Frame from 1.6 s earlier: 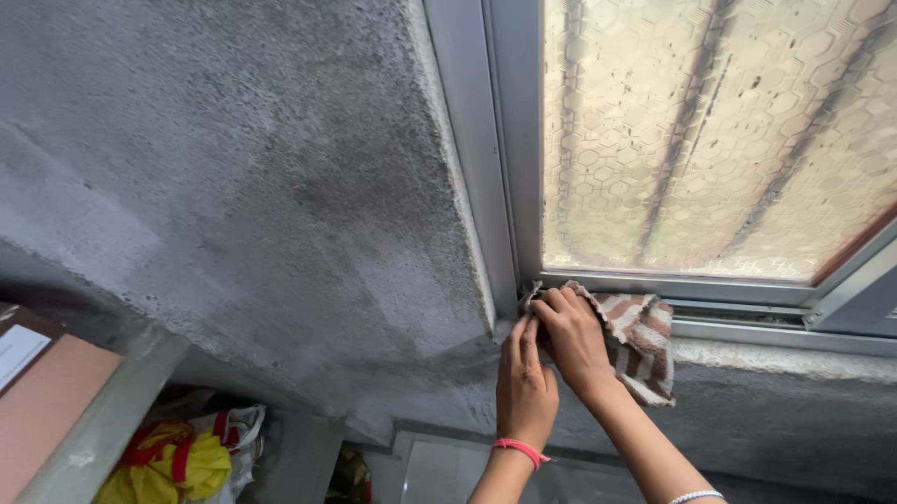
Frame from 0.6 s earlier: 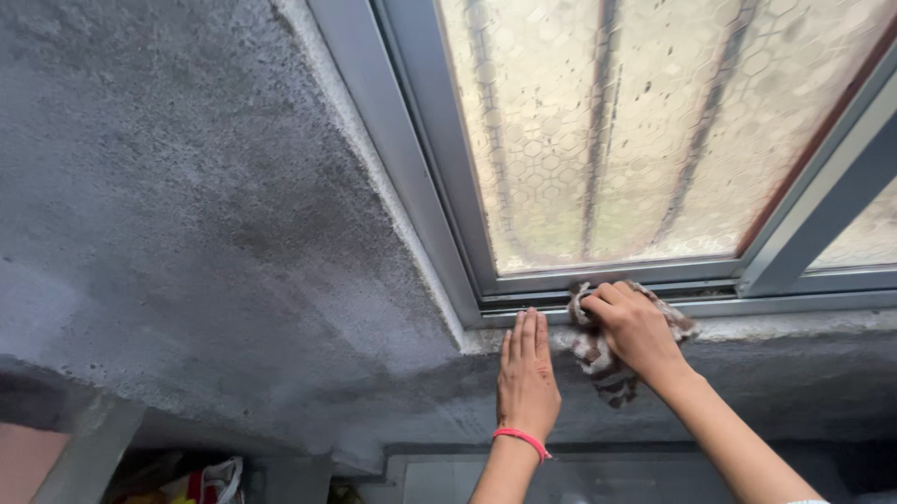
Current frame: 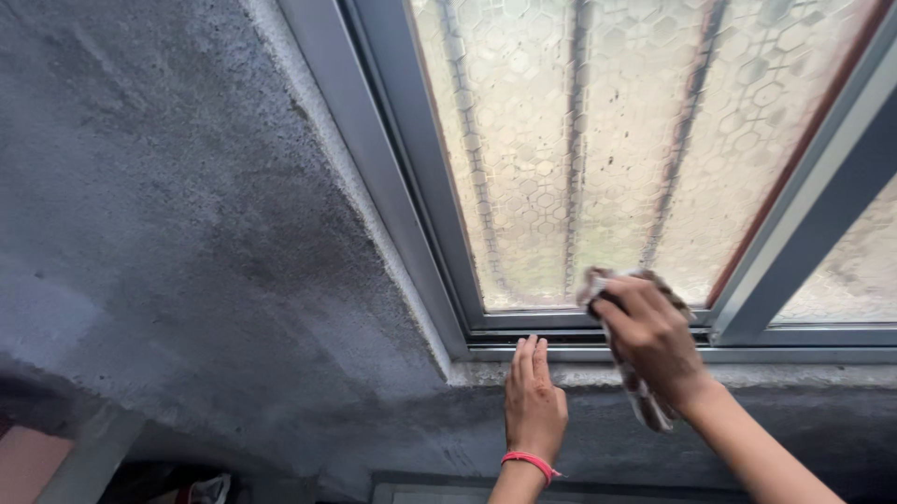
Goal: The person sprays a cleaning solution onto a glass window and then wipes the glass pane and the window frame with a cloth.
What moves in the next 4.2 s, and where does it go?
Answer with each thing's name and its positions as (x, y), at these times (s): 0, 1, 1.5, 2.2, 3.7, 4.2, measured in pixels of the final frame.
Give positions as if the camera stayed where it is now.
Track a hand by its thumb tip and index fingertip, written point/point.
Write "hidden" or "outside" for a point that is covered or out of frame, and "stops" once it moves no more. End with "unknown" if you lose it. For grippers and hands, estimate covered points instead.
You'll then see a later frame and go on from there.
brown and white striped cloth: (634, 329) (673, 361) (690, 378) (671, 381) (814, 334) outside
left hand: (549, 385)/(538, 339) (557, 371)/(558, 323) (560, 396)/(553, 333) (549, 382)/(550, 323) (826, 415)/(769, 338) (844, 335)/(806, 278)
right hand: (609, 311)/(602, 301) (615, 363)/(598, 328) (724, 375)/(701, 334) (702, 361)/(705, 331) (847, 354)/(798, 307) outside

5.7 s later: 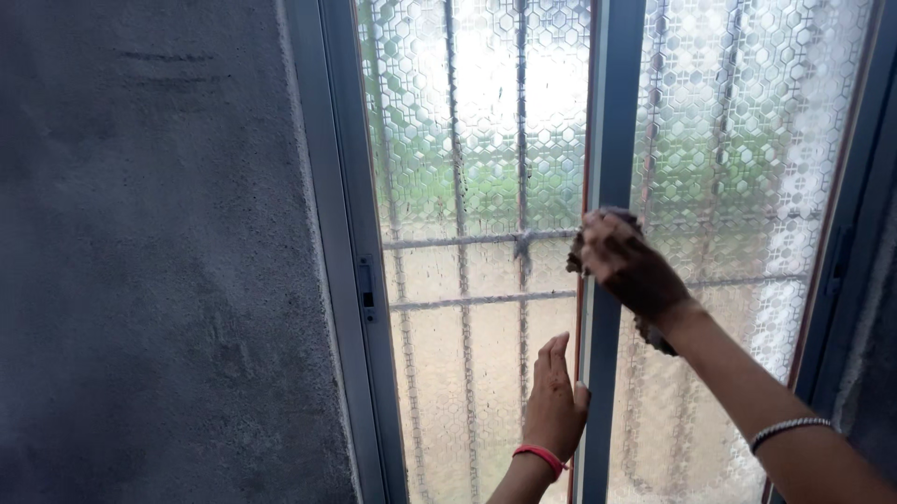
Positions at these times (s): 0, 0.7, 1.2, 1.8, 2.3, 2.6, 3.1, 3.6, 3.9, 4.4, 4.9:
brown and white striped cloth: (617, 266) (647, 225) (688, 115) outside outside outside outside outside outside outside outside
left hand: (576, 386)/(561, 334) (622, 294)/(599, 243) (631, 140)/(623, 74) (610, 8)/outside outside outside outside outside outside outside (820, 45)/outside
right hand: (598, 260)/(592, 247) (630, 230)/(608, 214) (649, 89)/(628, 66) outside outside outside outside outside outside outside outside

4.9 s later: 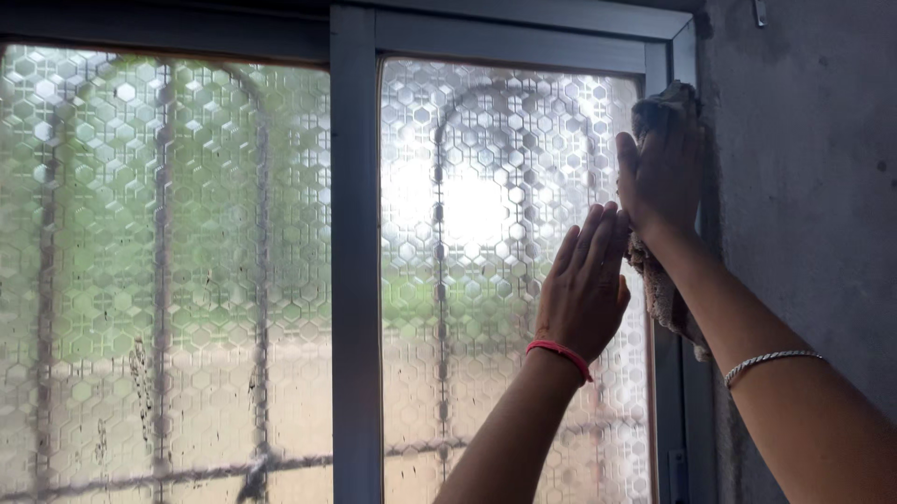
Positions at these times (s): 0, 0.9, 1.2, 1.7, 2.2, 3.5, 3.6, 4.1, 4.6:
brown and white striped cloth: (664, 210) (601, 203) (541, 175) (527, 168) (510, 170) (433, 316) (455, 297) (522, 333) (583, 295)
left hand: (614, 275)/(620, 213) (462, 211)/(451, 157) (462, 212)/(449, 158) (462, 211)/(448, 157) (451, 208)/(442, 153) (437, 326)/(402, 265) (449, 335)/(413, 269) (445, 318)/(429, 265) (445, 342)/(439, 287)
right hand: (623, 135)/(661, 104) (559, 135)/(552, 137) (521, 98)/(541, 66) (497, 97)/(498, 61) (478, 109)/(474, 70) (391, 282)/(386, 231) (416, 246)/(401, 199) (501, 283)/(498, 233) (565, 230)/(584, 190)

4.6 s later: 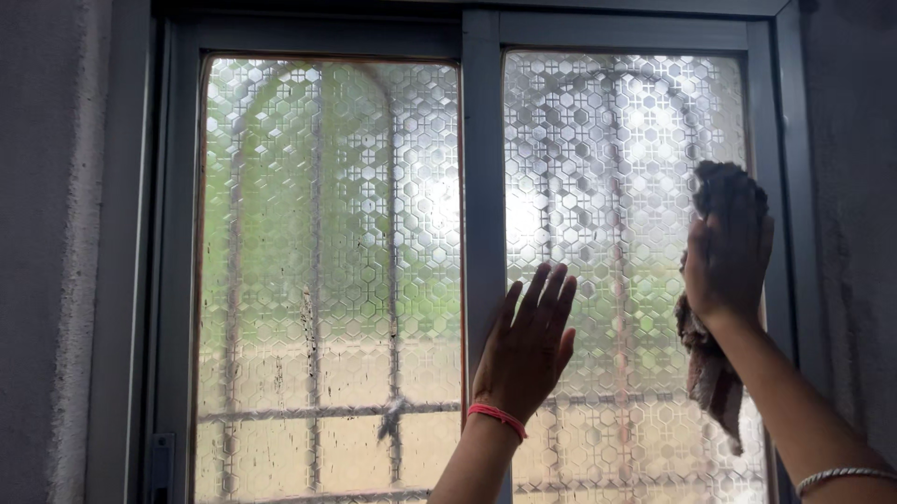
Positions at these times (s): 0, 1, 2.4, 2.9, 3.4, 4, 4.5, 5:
brown and white striped cloth: (720, 287) (522, 363) (623, 407) (800, 484) outside outside outside outside
left hand: (574, 329)/(570, 274) (483, 394)/(460, 330) (632, 478)/(611, 404) (619, 482)/(620, 415) outside/(646, 452) outside outside outside
right hand: (701, 218)/(720, 177) (476, 322)/(495, 273) (594, 385)/(574, 337) (791, 411)/(816, 363) (697, 463)/(655, 406) (870, 464)/(896, 406) outside outside

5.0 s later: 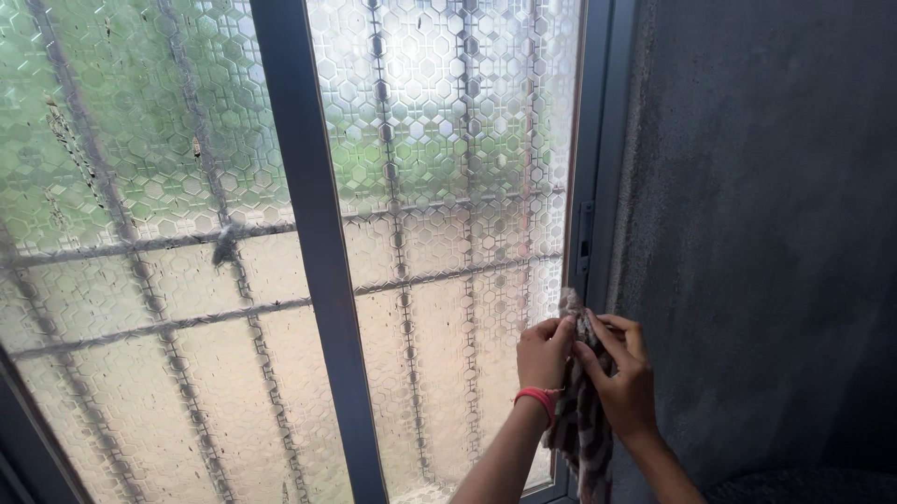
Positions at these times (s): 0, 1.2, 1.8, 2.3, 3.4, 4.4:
brown and white striped cloth: (583, 392) (578, 264) (558, 294) (538, 408) (481, 481) (478, 472)
left hand: (569, 318)/(574, 331) (550, 314)/(553, 271) (533, 367)/(536, 324) (523, 463)/(520, 418) outside/(471, 485) outside
right hand: (579, 346)/(589, 316) (577, 231)/(579, 212) (526, 295)/(558, 270) (518, 416)/(536, 394) (478, 496)/(488, 480) (477, 477)/(478, 462)

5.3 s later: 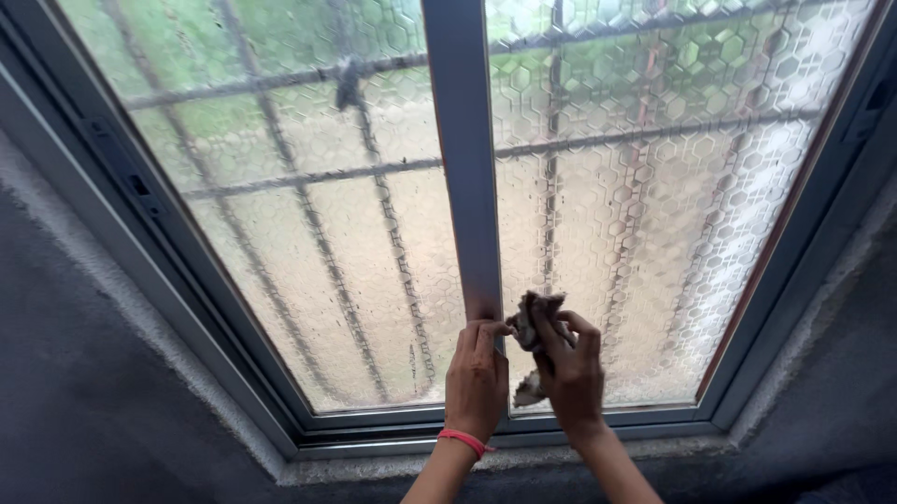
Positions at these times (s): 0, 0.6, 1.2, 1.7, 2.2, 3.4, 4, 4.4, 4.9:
brown and white striped cloth: (538, 336) (522, 269) (559, 83) (583, 227) outside outside hidden hidden outside
left hand: (494, 350)/(504, 330) (455, 336)/(464, 330) (484, 213)/(470, 126) (498, 185)/(463, 95) (421, 108)/(353, 10) outside unknown
right hand: (533, 343)/(537, 306) (486, 285)/(457, 263) (555, 71)/outside (507, 216)/(481, 163) outside outside unknown

